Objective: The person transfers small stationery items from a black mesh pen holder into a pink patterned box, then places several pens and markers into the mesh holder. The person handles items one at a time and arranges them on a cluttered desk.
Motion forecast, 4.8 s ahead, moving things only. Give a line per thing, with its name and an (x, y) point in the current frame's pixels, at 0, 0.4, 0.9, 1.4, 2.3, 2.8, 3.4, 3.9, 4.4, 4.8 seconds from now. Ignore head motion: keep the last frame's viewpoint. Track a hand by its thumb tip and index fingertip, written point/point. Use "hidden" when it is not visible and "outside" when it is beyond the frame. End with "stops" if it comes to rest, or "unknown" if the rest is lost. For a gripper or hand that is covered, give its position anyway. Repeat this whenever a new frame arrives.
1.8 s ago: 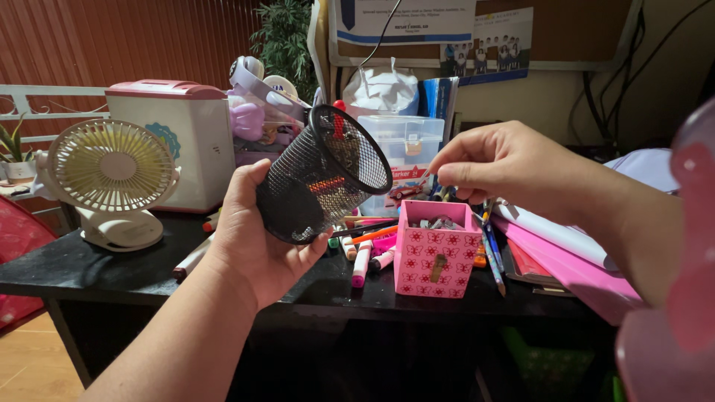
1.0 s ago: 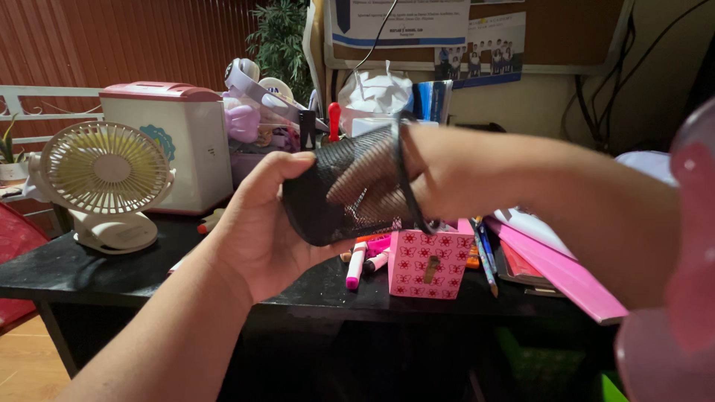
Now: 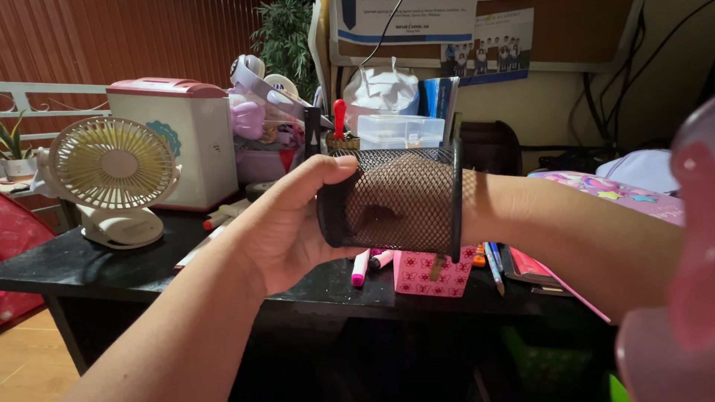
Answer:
black mesh pen holder: (389, 201) (392, 200) (394, 196) (315, 181) (391, 198) (387, 198) (385, 195) (393, 195) (385, 188) (353, 176)
left hand: (346, 158)/(382, 172) (347, 158)/(378, 170) (347, 153)/(379, 169) (266, 151)/(296, 164) (345, 146)/(370, 157) (339, 143)/(368, 159) (339, 142)/(370, 156) (347, 144)/(370, 153) (335, 147)/(361, 158) (301, 138)/(331, 154)
right hand: (363, 234)/(352, 224) (368, 233)/(355, 218) (379, 230)/(365, 212) (443, 178)/(434, 177) (372, 233)/(356, 223) (372, 230)/(358, 214) (372, 230)/(349, 219) (359, 221)/(347, 212) (375, 209)/(363, 204) (423, 168)/(414, 168)

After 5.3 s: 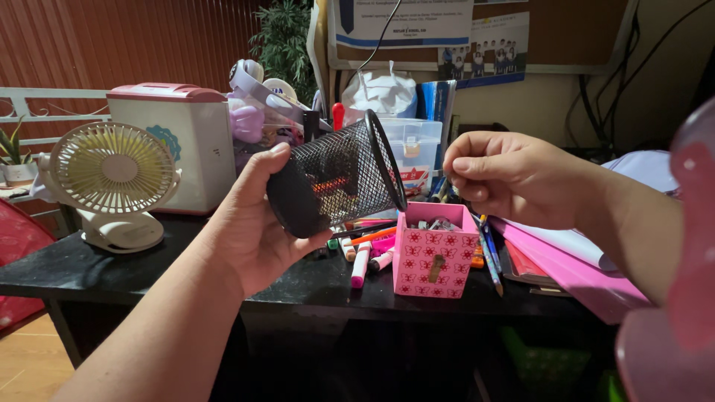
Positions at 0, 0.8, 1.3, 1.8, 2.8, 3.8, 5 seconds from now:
black mesh pen holder: (335, 176) (349, 168) (371, 184) (375, 183) (354, 173) (326, 167) (376, 193)
left hand: (280, 147)/(314, 165) (290, 134)/(331, 155) (320, 139)/(353, 153) (324, 142)/(354, 151) (301, 135)/(328, 159) (257, 151)/(307, 150) (331, 146)/(359, 160)
right hand: (459, 165)/(454, 170) (392, 182)/(375, 174) (365, 226)/(344, 217) (383, 225)/(364, 218) (417, 184)/(403, 181) (438, 160)/(419, 157) (370, 232)/(369, 229)

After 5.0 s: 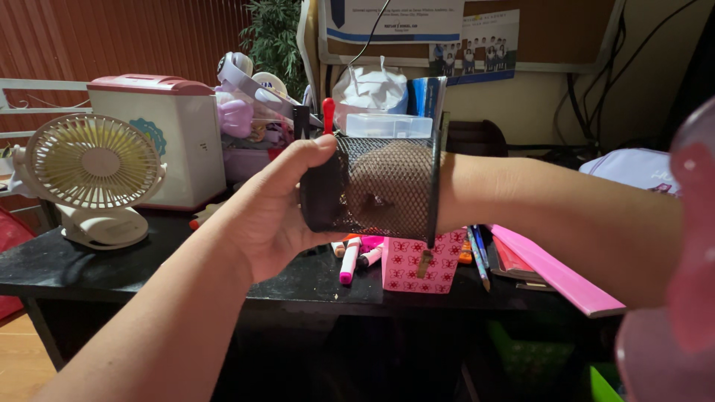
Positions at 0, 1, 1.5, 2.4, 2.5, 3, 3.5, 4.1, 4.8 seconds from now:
black mesh pen holder: (371, 186) (318, 155) (358, 157) (370, 194) (369, 192) (375, 187) (362, 170) (297, 146) (299, 146)
left hand: (325, 138)/(354, 153) (254, 134)/(299, 138) (287, 122)/(356, 153) (333, 136)/(360, 150) (331, 138)/(356, 146) (337, 129)/(363, 145) (325, 114)/(342, 127) (234, 124)/(284, 127) (258, 152)/(309, 136)
right hand: (364, 226)/(363, 223) (424, 165)/(412, 161) (405, 147)/(369, 125) (354, 226)/(327, 224) (358, 224)/(338, 224) (361, 225)/(355, 226) (379, 208)/(358, 207) (420, 186)/(401, 176) (377, 187)/(355, 86)

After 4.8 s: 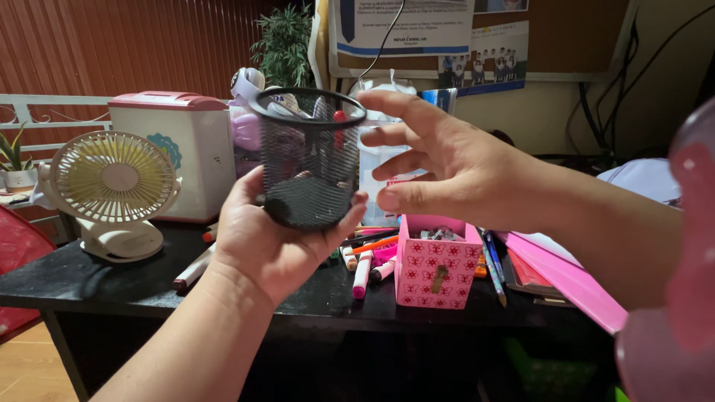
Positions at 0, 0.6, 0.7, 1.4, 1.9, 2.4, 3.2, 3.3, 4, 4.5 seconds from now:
black mesh pen holder: (308, 159) (324, 182) (302, 193) (291, 236) (296, 249) (310, 248) (329, 242) (329, 243) (362, 236) (362, 236)
pink patterned box: (437, 264) (437, 264) (437, 264) (440, 254) (465, 242) (490, 257) (626, 359) (621, 366) (592, 400) (581, 394)
left hand: (269, 165)/(318, 149) (343, 220)/(338, 175) (329, 219)/(316, 192) (314, 262)/(301, 227) (317, 264)/(289, 205) (329, 233)/(310, 205) (341, 232)/(324, 201) (341, 234)/(325, 200) (392, 206)/(377, 161) (476, 261)/(467, 213)
right hand: (385, 200)/(363, 101) (384, 186)/(355, 121) (408, 161)/(384, 104) (454, 249)/(435, 220) (486, 236)/(459, 203) (525, 257)/(486, 212) (687, 382)/(596, 306) (678, 394)/(588, 319) outside/(565, 359) outside/(569, 358)

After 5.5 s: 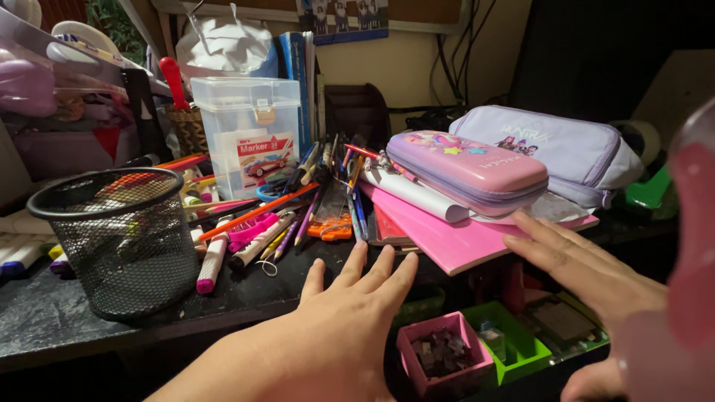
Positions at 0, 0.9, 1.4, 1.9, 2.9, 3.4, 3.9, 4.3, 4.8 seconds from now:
black mesh pen holder: (123, 243) (123, 243) (123, 243) (123, 243) (123, 243) (123, 243) (123, 243) (123, 243) (54, 272)
light blue patterned pencil: (355, 221) (355, 221) (355, 221) (355, 221) (367, 237) (247, 77) outside (54, 192) (46, 200)
black desk drawer: (503, 357) (510, 359) (501, 326) (487, 325) hidden hidden hidden hidden hidden
left hand: outside/(408, 259) (397, 396)/(407, 274) (391, 345)/(396, 268) (393, 328)/(400, 278) (172, 226)/(183, 197) (68, 61)/(110, 89) outside (44, 142)/(26, 125) (151, 264)/(83, 164)
right hand: (565, 399)/(514, 237) (602, 325)/(595, 241) (593, 293)/(610, 217) (579, 270)/(592, 225) (366, 247)/(354, 243) (361, 49)/(352, 49) (322, 78)/(308, 80) (377, 128)/(371, 123) (197, 174)/(189, 145)

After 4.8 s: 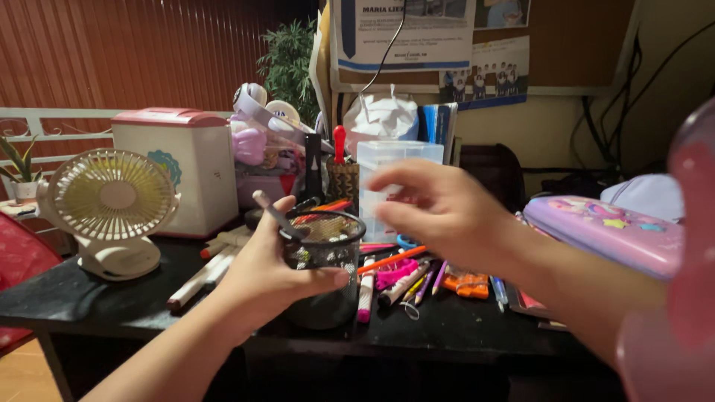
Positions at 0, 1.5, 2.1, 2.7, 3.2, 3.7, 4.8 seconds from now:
black mesh pen holder: (322, 270) (34, 299) (290, 274) (301, 270) stops
light blue patterned pencil: (285, 223) (415, 150) (383, 163) (331, 235) stops
pink and purple pen: hidden hidden hidden hidden hidden (491, 159) (323, 193)
left hand: (344, 274)/(296, 200) (1, 266)/(42, 249) (311, 293)/(272, 224) (317, 276)/(254, 210) (239, 206)/(210, 165) (237, 162)/(241, 142) (325, 240)/(322, 223)
right hand: (381, 214)/(370, 192) (497, 55)/(482, 79) (421, 116)/(404, 133) (438, 184)/(426, 174) (503, 238)/(490, 224) (530, 110)/(524, 108) (392, 140)/(383, 130)

